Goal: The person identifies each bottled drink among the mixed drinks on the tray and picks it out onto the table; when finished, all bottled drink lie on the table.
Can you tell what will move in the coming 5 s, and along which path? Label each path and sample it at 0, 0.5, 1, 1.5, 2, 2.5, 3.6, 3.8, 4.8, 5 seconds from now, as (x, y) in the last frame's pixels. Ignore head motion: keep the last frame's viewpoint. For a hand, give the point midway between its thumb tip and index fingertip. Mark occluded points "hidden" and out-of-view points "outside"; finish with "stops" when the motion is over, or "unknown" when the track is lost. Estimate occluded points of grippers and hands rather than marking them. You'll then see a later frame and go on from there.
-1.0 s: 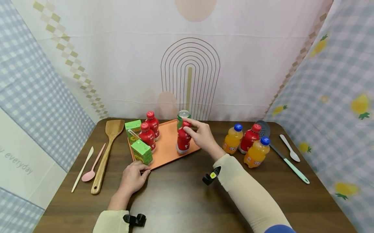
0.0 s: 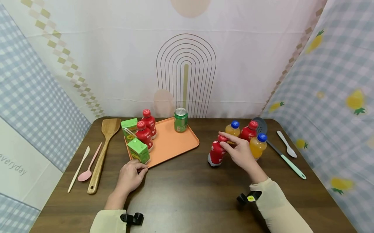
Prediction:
red drink bottle: (217, 152) (230, 151) (234, 151) stops
right hand: (222, 138) (235, 138) (239, 138) (241, 139) (241, 138) (244, 135) (208, 121) (188, 123) (139, 124) (138, 126)

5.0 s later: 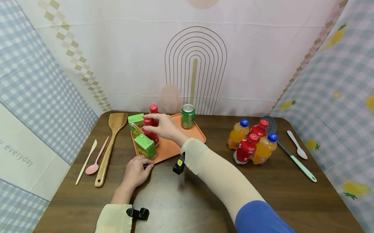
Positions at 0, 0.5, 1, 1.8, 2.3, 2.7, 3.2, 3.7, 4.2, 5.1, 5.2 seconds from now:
red drink bottle: (150, 133) (151, 133) (152, 135) (157, 138) (157, 138) (158, 139) (164, 141) (168, 142) (183, 145) (234, 170) (241, 171)
right hand: (145, 122) (147, 123) (148, 124) (153, 126) (153, 126) (155, 128) (161, 130) (170, 133) (189, 136) (245, 163) (252, 164)

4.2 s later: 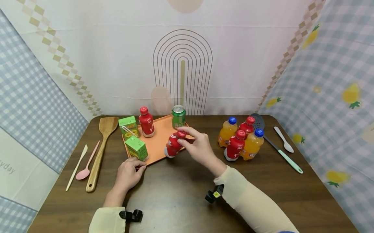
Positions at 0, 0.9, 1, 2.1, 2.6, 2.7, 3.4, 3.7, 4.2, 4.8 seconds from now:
red drink bottle: (174, 144) (224, 165) (231, 166) (262, 162) stops
right hand: (179, 135) (234, 157) (240, 158) (269, 150) stops

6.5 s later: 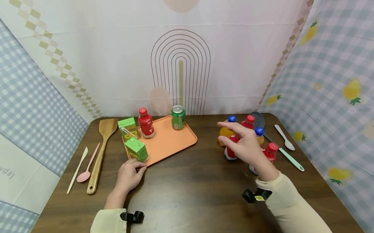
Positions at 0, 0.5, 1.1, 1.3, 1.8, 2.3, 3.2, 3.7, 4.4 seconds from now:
red drink bottle: (146, 124) (146, 124) (146, 124) (146, 124) (146, 124) (147, 125) (149, 128) (151, 131) (156, 138)
right hand: (221, 131) (184, 125) (157, 114) (152, 114) (140, 114) (142, 114) (144, 116) (146, 119) (153, 126)

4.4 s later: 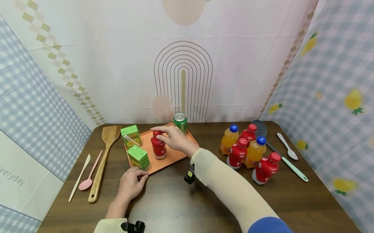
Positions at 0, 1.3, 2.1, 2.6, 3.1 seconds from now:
red drink bottle: (158, 145) (212, 166) (237, 170) (244, 170) hidden
right hand: (155, 133) (218, 154) (243, 159) (251, 158) unknown

